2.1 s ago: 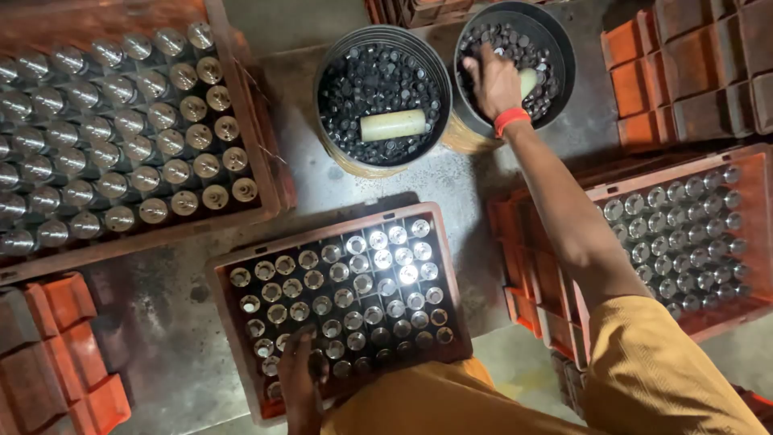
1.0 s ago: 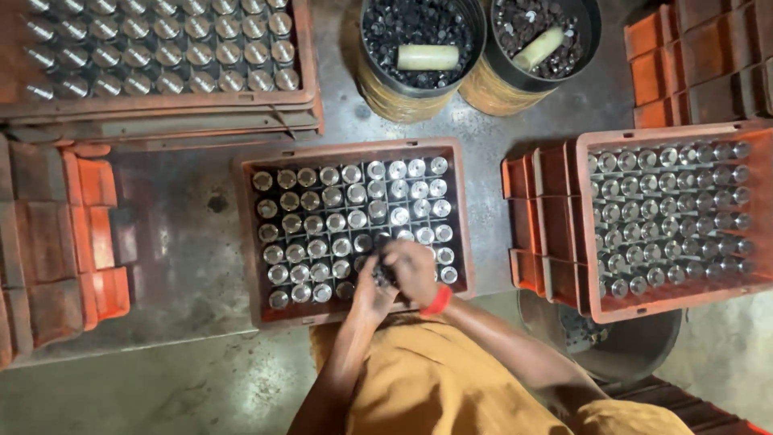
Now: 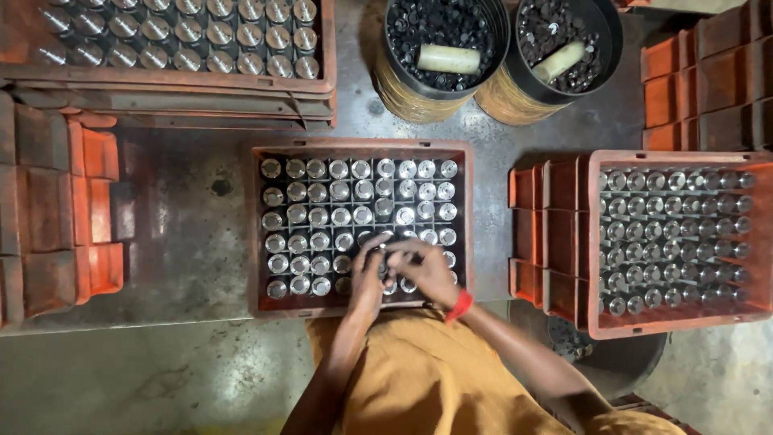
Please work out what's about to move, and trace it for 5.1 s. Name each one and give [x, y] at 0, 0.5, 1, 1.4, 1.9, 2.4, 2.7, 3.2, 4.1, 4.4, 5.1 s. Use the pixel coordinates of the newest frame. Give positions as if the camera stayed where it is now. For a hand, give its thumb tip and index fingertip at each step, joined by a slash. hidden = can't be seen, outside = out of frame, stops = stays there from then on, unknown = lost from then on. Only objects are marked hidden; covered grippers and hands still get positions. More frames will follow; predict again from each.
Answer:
handful of small black caps: [380, 265] [365, 267] [374, 262] [362, 261] [382, 258] [375, 258] [378, 263] [369, 257] [385, 264] [374, 264] [379, 261]
left hand: [379, 253]/[385, 243] [358, 243]/[367, 236] [376, 245]/[378, 230] [351, 246]/[368, 240] [383, 244]/[383, 227] [365, 244]/[379, 241] [374, 242]/[382, 237] [372, 240]/[376, 239] [382, 243]/[390, 240] [370, 240]/[379, 240] [379, 243]/[387, 232]
right hand: [393, 256]/[393, 246] [411, 192]/[413, 186] [409, 210]/[403, 214] [411, 170]/[414, 163] [396, 242]/[389, 235] [431, 191]/[430, 186] [430, 178]/[428, 172] [421, 200]/[423, 191] [419, 223]/[418, 217] [446, 163]/[454, 160] [443, 194]/[443, 180]

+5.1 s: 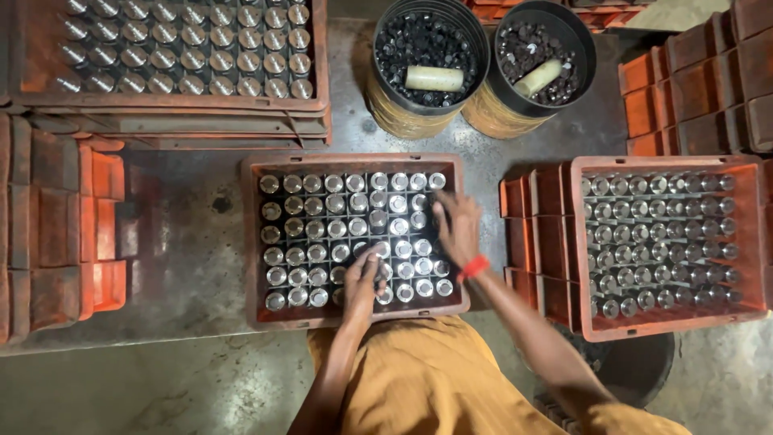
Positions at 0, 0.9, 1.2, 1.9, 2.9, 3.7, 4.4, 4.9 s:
cream plastic cylinder: [537, 79] [537, 79] [537, 79] [537, 79] [537, 79] [559, 81] [476, 290] [459, 292]
red crate of metal sockets: [355, 239] [355, 239] [355, 239] [355, 239] [333, 243] [330, 266] [343, 236] [348, 231]
handful of small black caps: [377, 274] [357, 285] [382, 285] [363, 285] hidden hidden hidden hidden
left hand: [377, 256]/[384, 246] [357, 265]/[365, 260] [388, 276]/[391, 267] [359, 264]/[373, 264] [246, 214]/[219, 228] [239, 242]/[220, 256] [258, 219]/[234, 217] [256, 224]/[225, 220]
right hand: [437, 207]/[437, 193] [439, 193]/[444, 188] [401, 282]/[395, 273] [456, 213]/[455, 213] [549, 52]/[555, 43] [558, 85]/[585, 42] [460, 296]/[495, 249] [447, 295]/[455, 279]

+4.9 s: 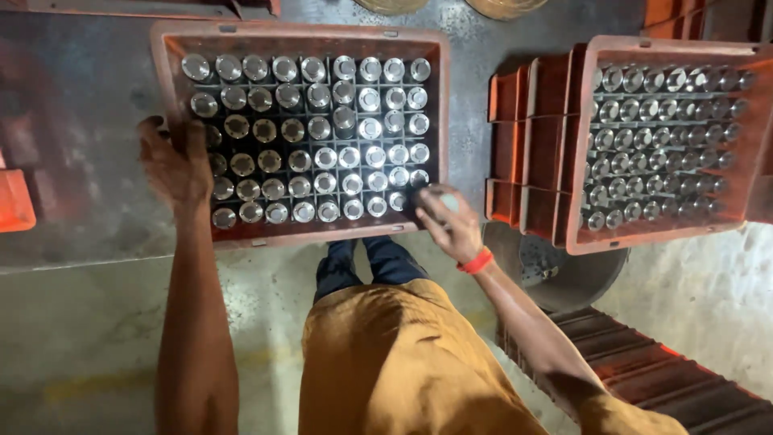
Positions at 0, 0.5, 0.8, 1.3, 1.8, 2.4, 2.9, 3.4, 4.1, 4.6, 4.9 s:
cream plastic cylinder: [437, 205] [437, 181] [442, 173] [437, 153] [438, 123] [449, 82] [416, 60] [396, 81] [408, 118] [397, 153] [421, 158]
red crate of metal sockets: [312, 137] [313, 140] [314, 140] [317, 143] [320, 146] [321, 147] [324, 147] [332, 143] [330, 140] [328, 133] [328, 130]
left hand: [197, 126]/[157, 120] [207, 130]/[160, 124] [204, 133]/[163, 128] [208, 137]/[165, 134] [211, 139]/[168, 135] [214, 143]/[173, 138] [224, 144]/[179, 136] [228, 141]/[175, 138] [222, 133]/[179, 126] [222, 131]/[180, 124] [222, 127]/[180, 122]
right hand: [424, 208]/[433, 192] [431, 185]/[443, 169] [435, 177]/[450, 158] [431, 153]/[444, 138] [436, 124]/[447, 100] [447, 85]/[463, 57] [417, 63]/[435, 26] [382, 97]/[394, 58] [406, 129]/[419, 102] [395, 162]/[405, 146] [417, 164]/[429, 147]

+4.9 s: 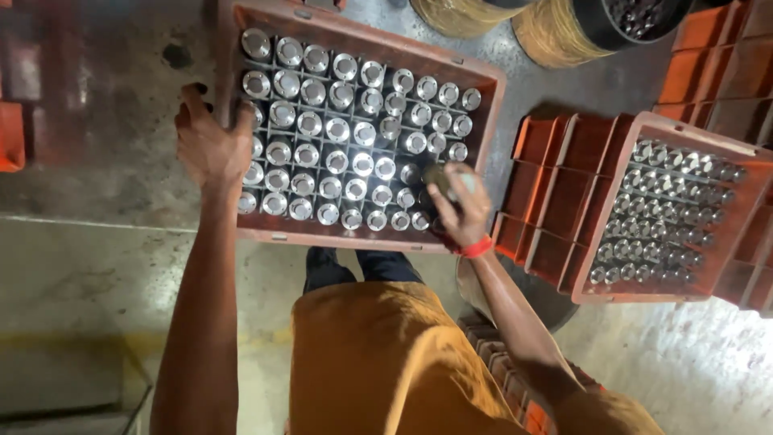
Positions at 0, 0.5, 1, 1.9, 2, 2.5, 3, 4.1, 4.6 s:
cream plastic cylinder: [449, 182] [433, 194] [452, 223] [430, 198] [409, 191] [380, 215] [440, 165] [426, 94] [404, 76]
red crate of metal sockets: [351, 130] [354, 130] [356, 127] [360, 126] [361, 127] [367, 127] [365, 132] stops
left hand: [247, 104]/[203, 89] [246, 100]/[202, 87] [246, 97]/[201, 81] [262, 94]/[212, 82] [265, 95]/[212, 79] [273, 95]/[222, 79] [272, 98]/[220, 85] [269, 109]/[217, 95] [269, 113]/[218, 99]
right hand: [440, 186]/[458, 173] [418, 202]/[443, 176] [435, 224]/[464, 210] [409, 210]/[425, 192] [404, 198]/[418, 179] [377, 232]/[386, 210] [428, 168]/[463, 140] [410, 102]/[427, 72] [397, 80]/[412, 43]

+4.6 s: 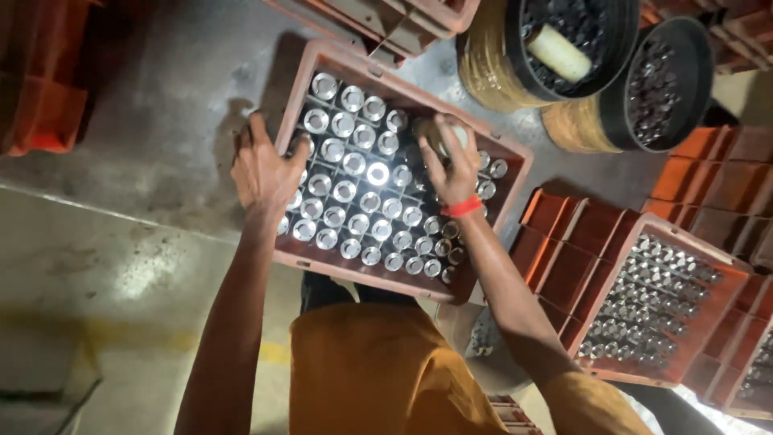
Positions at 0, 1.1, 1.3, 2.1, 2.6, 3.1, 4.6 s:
cream plastic cylinder: [442, 135] [525, 160] [474, 149] [493, 152] [480, 148] [437, 117] [385, 203]
left hand: [307, 139]/[263, 117] [298, 150]/[257, 127] [299, 149]/[260, 124] [316, 144]/[279, 123] [315, 143]/[275, 118] [316, 142]/[277, 118] [320, 133]/[289, 119]
right hand: [435, 137]/[456, 109] [509, 166]/[574, 148] [464, 155]/[488, 136] [487, 151]/[530, 141] [475, 147]/[516, 131] [419, 124]/[456, 100] [372, 206]/[395, 188]

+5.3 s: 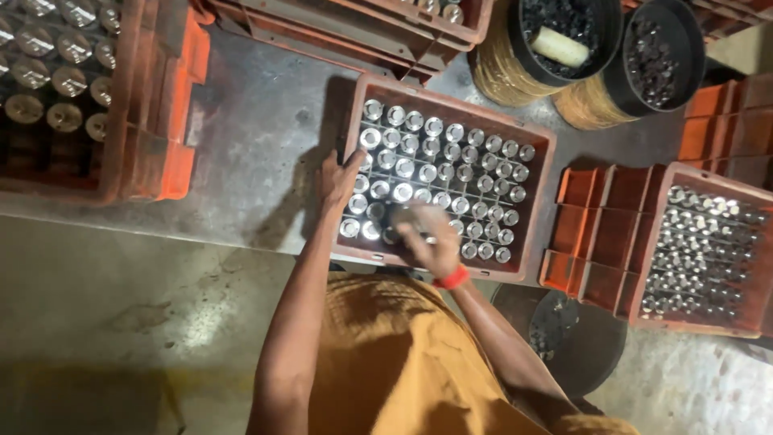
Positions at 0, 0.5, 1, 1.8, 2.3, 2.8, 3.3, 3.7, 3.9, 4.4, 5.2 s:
cream plastic cylinder: [411, 221] [403, 239] [427, 225] [413, 215] [381, 200] [410, 189] [411, 183] [433, 143] [414, 158] [415, 136] [434, 111]
left hand: [366, 147]/[343, 147] [368, 143]/[336, 142] [365, 179]/[326, 150] [343, 196]/[320, 181] [335, 198]/[320, 185] [329, 199]/[318, 189] [335, 201]/[321, 189] stops
right hand: [404, 231]/[412, 211] [394, 252]/[400, 237] [414, 236]/[434, 219] [400, 231]/[410, 219] [378, 214]/[383, 190] [388, 202]/[404, 182] [399, 194]/[416, 174] [412, 156]/[424, 133] [408, 162]/[416, 137] [419, 136]/[438, 107] [410, 121]/[430, 98]

